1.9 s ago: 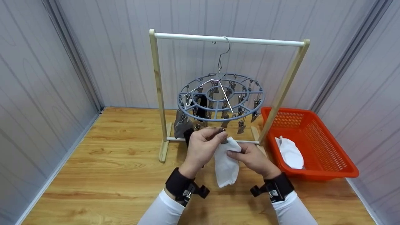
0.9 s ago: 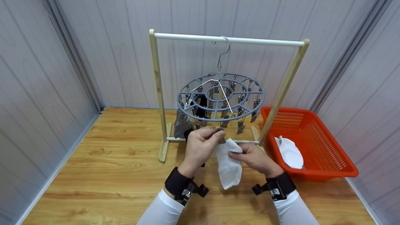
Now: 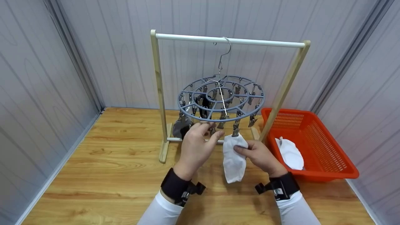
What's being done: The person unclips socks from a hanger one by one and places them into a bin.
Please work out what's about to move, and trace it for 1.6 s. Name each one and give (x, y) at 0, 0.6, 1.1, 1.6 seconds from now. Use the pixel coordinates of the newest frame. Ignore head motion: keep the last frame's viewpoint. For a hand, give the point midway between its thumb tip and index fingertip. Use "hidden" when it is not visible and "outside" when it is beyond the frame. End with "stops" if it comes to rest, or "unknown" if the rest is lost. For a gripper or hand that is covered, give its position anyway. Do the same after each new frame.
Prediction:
white sock: (234, 159) (235, 157) (241, 155) (258, 149)
left hand: (218, 129) (202, 119) stops
right hand: (232, 148) (234, 149) (240, 144) (255, 137)

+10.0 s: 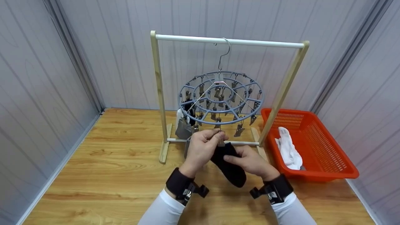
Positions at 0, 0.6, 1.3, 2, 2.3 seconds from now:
black sock: (229, 166) (234, 162) (237, 158) (246, 153) (258, 149)
left hand: (223, 132) (224, 131) (210, 128) (202, 117) (203, 117)
right hand: (220, 156) (226, 154) (232, 151) (241, 147) (251, 140)

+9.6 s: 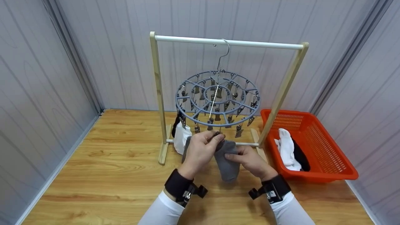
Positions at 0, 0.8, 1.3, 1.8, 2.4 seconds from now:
gray sock: (227, 161) (233, 162) (236, 158) (239, 155) (251, 149)
left hand: (222, 136) (220, 135) (214, 133) (203, 121) (203, 118)
right hand: (222, 155) (227, 152) (230, 150) (234, 148) (246, 140)

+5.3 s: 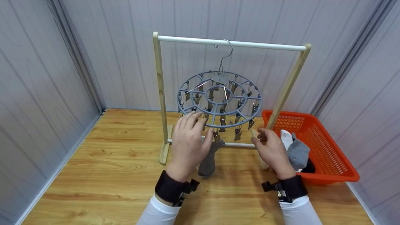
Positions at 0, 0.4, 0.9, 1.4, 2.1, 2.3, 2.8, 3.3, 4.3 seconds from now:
gray sock: (209, 159) (209, 159) (209, 159) (224, 163) (230, 164) stops
left hand: (207, 122) (211, 124) (217, 126) (224, 129) (224, 129) (222, 132) (226, 139) (229, 133) (228, 135)
right hand: (254, 132) (240, 140) (225, 147) (223, 149) (222, 155) (222, 154) (222, 153) (220, 155) (221, 161)

